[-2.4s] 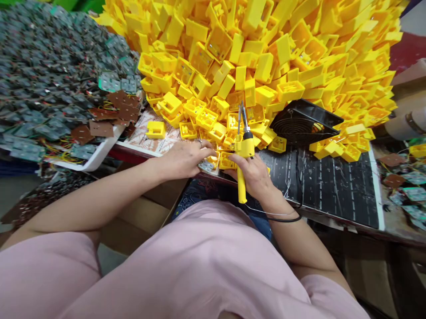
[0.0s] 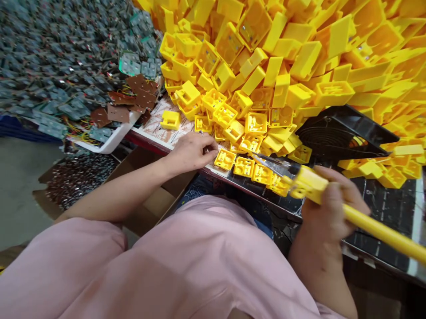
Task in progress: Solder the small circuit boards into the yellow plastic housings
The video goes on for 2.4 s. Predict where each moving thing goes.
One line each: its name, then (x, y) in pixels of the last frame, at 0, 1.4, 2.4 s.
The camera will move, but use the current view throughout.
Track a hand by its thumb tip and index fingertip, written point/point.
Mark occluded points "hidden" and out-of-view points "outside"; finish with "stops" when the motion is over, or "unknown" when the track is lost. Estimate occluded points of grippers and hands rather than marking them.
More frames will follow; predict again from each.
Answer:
yellow soldering gun: (316, 189) (258, 188) (291, 183)
right hand: (323, 190)/(328, 165) (244, 184)/(260, 190) (305, 185)/(301, 168)

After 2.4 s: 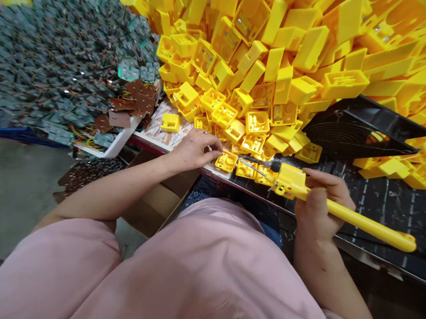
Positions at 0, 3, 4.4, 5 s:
yellow soldering gun: (298, 186) (263, 163) (318, 164) (330, 179)
small circuit board: hidden (145, 82) (253, 171) hidden
left hand: (218, 152)/(220, 152) (146, 56)/(143, 64) (265, 177)/(250, 168) (230, 157)/(228, 157)
right hand: (313, 189)/(309, 170) (244, 175)/(242, 169) (252, 176)/(286, 169) (283, 192)/(295, 184)

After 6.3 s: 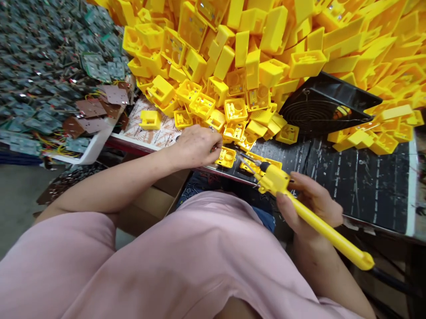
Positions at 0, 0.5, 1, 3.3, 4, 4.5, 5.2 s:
yellow soldering gun: (280, 184) (261, 184) (287, 182) (312, 164) (261, 156) (270, 156) (287, 145)
small circuit board: hidden hidden hidden hidden hidden (82, 41) (247, 156)
yellow plastic housing: (250, 163) (250, 163) (250, 163) (250, 163) (234, 162) (238, 163) (234, 161)
yellow plastic housing: (273, 166) (273, 166) (273, 166) (273, 166) (245, 168) (250, 170) (254, 167)
left hand: (216, 148)/(213, 148) (216, 149)/(214, 149) (216, 148)/(215, 150) (212, 163)/(217, 145) (137, 111)/(126, 91) (106, 33)/(116, 42) (219, 147)/(229, 117)
right hand: (276, 189)/(292, 173) (253, 186)/(263, 190) (279, 188)/(298, 181) (277, 174)/(279, 169) (238, 170)/(240, 163) (242, 171)/(246, 161) (240, 164)/(261, 151)

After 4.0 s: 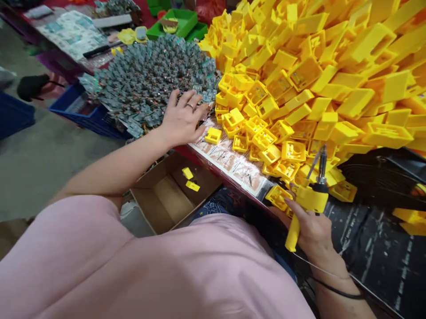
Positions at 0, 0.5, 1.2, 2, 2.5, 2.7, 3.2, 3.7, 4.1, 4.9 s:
yellow soldering gun: (309, 201) (319, 205) (355, 204) (363, 211) (341, 205) (328, 205) (326, 205) (349, 258) (326, 246) (324, 244)
small circuit board: hidden (216, 87) (302, 198) (302, 200) (292, 198) (282, 201) hidden hidden hidden hidden
left hand: (210, 128)/(207, 112) (241, 89)/(228, 87) (278, 180)/(289, 157) (292, 189)/(288, 190) (303, 181)/(295, 180) (297, 177)/(289, 183) (264, 184)/(264, 185) (261, 187)/(259, 188) stops
right hand: (278, 206)/(283, 200) (280, 208)/(292, 201) (288, 202)/(327, 200) (285, 207)/(336, 207) (283, 201)/(315, 197) (277, 204)/(318, 197) (283, 206)/(297, 200) (330, 257)/(354, 245) (308, 250)/(333, 257) (310, 248)/(333, 258)

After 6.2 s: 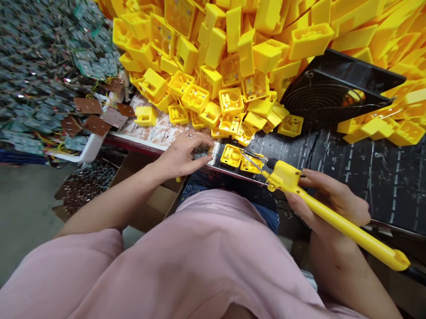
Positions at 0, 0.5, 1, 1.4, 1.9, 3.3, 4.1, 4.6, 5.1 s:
yellow soldering gun: (290, 182) (320, 176) (305, 178) (282, 186) (273, 186) (293, 174) (280, 179) (292, 178) (288, 175)
left hand: (212, 156)/(214, 149) (216, 151)/(219, 153) (220, 152)/(219, 156) (222, 153)/(220, 156) (223, 151)/(220, 155) (226, 149)/(226, 149) (223, 144)/(219, 148) (227, 144)/(221, 148) (228, 145)/(221, 147)
right hand: (282, 189)/(305, 172) (360, 194)/(331, 162) (308, 181)/(325, 164) (277, 197)/(291, 188) (266, 193)/(280, 195) (287, 182)/(307, 162) (275, 188)/(284, 179) (282, 185)/(292, 187) (284, 183)/(308, 163)

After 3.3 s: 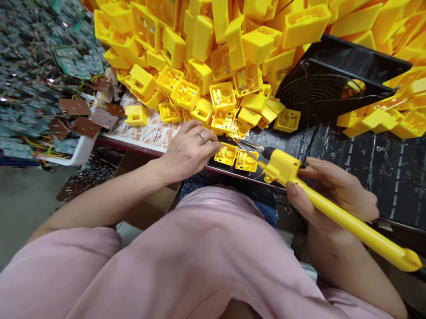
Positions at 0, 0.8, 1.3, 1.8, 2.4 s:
yellow soldering gun: (288, 173) (274, 179) (286, 177) stops
right hand: (283, 181)/(302, 160) (269, 187)/(278, 179) (276, 184)/(287, 187) (279, 182)/(303, 161) (278, 184)/(307, 165)

